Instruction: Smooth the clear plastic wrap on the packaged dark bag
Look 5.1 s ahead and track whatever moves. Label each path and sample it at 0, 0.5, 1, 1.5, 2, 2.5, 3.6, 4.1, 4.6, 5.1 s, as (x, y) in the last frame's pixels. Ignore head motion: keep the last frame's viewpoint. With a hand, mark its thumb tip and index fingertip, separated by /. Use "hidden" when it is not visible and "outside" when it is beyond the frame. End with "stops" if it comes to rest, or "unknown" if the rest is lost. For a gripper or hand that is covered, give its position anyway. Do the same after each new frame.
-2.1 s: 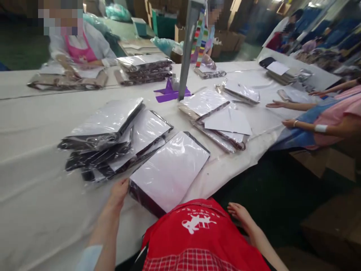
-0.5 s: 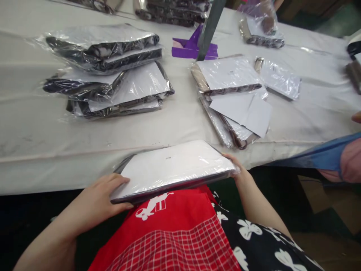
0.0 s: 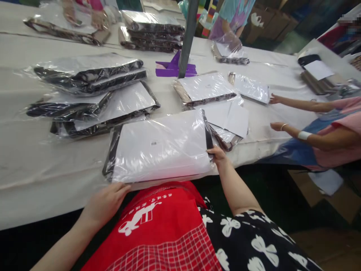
left hand: (124, 194)/(130, 190) (154, 172)/(153, 160) (157, 166)/(156, 165) (156, 163)/(155, 163) (157, 164)/(157, 165) (159, 165)/(159, 167) (168, 175)/(167, 178) (180, 165)/(177, 164) (185, 172)/(186, 172) (180, 175)/(180, 178)
right hand: (205, 152)/(202, 146) (200, 161)/(200, 155) (201, 162)/(201, 159) (203, 161)/(202, 159) (179, 154)/(177, 154) (162, 161)/(170, 160) (161, 161)/(170, 160) (176, 151)/(182, 153) (177, 155)/(184, 156) (182, 157)/(184, 158)

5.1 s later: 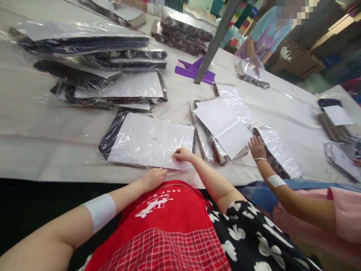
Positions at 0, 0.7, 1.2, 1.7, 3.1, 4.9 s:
plastic-wrapped dark bag with white sheet: (149, 141) (154, 144) (152, 141) (153, 143) (147, 142) (127, 136)
left hand: (164, 177)/(163, 180) (131, 160)/(134, 159) (130, 163)/(132, 166) (115, 174)/(120, 171) (112, 164)/(121, 180) (147, 185)/(145, 189)
right hand: (172, 158)/(174, 159) (177, 169)/(177, 171) (151, 159)/(150, 157) (151, 158)/(150, 158) (144, 160)/(149, 159) unknown

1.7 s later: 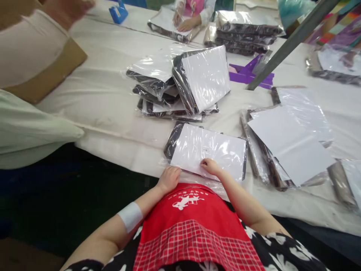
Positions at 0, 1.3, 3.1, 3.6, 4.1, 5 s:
plastic-wrapped dark bag with white sheet: (206, 152) (203, 151) (196, 149) (192, 149) stops
left hand: (179, 175)/(181, 172) (178, 167)/(182, 181) (216, 198)/(212, 200) (191, 175)/(192, 174) (185, 164)/(184, 165) (179, 166)/(182, 170)

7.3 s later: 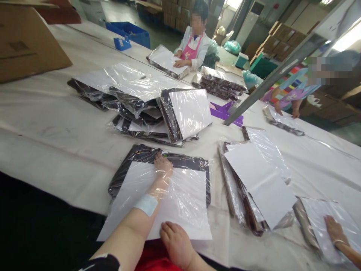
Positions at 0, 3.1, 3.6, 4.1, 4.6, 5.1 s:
plastic-wrapped dark bag with white sheet: (160, 190) (161, 179) (161, 178) (155, 171) (163, 177) (165, 178)
left hand: (168, 161)/(164, 156) (163, 183)/(161, 177) (170, 159)/(171, 156) (160, 178)/(166, 167) (155, 179)/(159, 168) (157, 167)/(160, 155)
right hand: (161, 243)/(159, 231) (161, 207)/(165, 191) (159, 209)/(164, 193) (161, 205)/(165, 192) (161, 198)/(166, 186) (161, 169)/(172, 162)

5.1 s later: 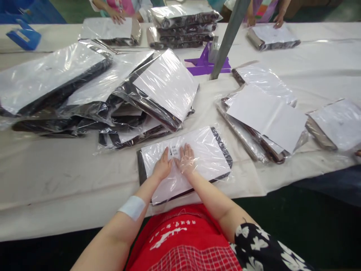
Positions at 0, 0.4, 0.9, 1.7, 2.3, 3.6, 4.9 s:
plastic-wrapped dark bag with white sheet: (184, 164) (183, 164) (184, 165) (178, 164) (183, 165) (176, 166) (180, 167)
left hand: (171, 160)/(167, 148) (171, 160)/(168, 149) (171, 163)/(168, 151) (183, 173)/(173, 154) (182, 183)/(174, 170) (174, 159)/(172, 152) (185, 197)/(190, 207)
right hand: (176, 159)/(181, 148) (176, 156)/(177, 147) (176, 155)/(174, 146) (240, 187)/(246, 180) (194, 179)/(192, 162) unknown

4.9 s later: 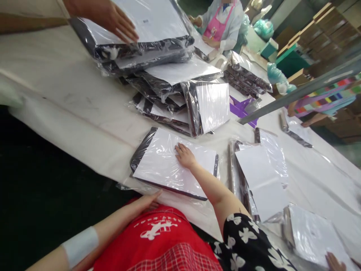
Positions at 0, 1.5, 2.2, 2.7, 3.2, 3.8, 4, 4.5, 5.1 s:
plastic-wrapped dark bag with white sheet: (175, 163) (177, 168) (195, 173) (268, 175) (185, 171) stops
right hand: (177, 155)/(176, 146) (170, 163)/(174, 152) (194, 183)/(189, 165) (278, 195)/(278, 187) unknown

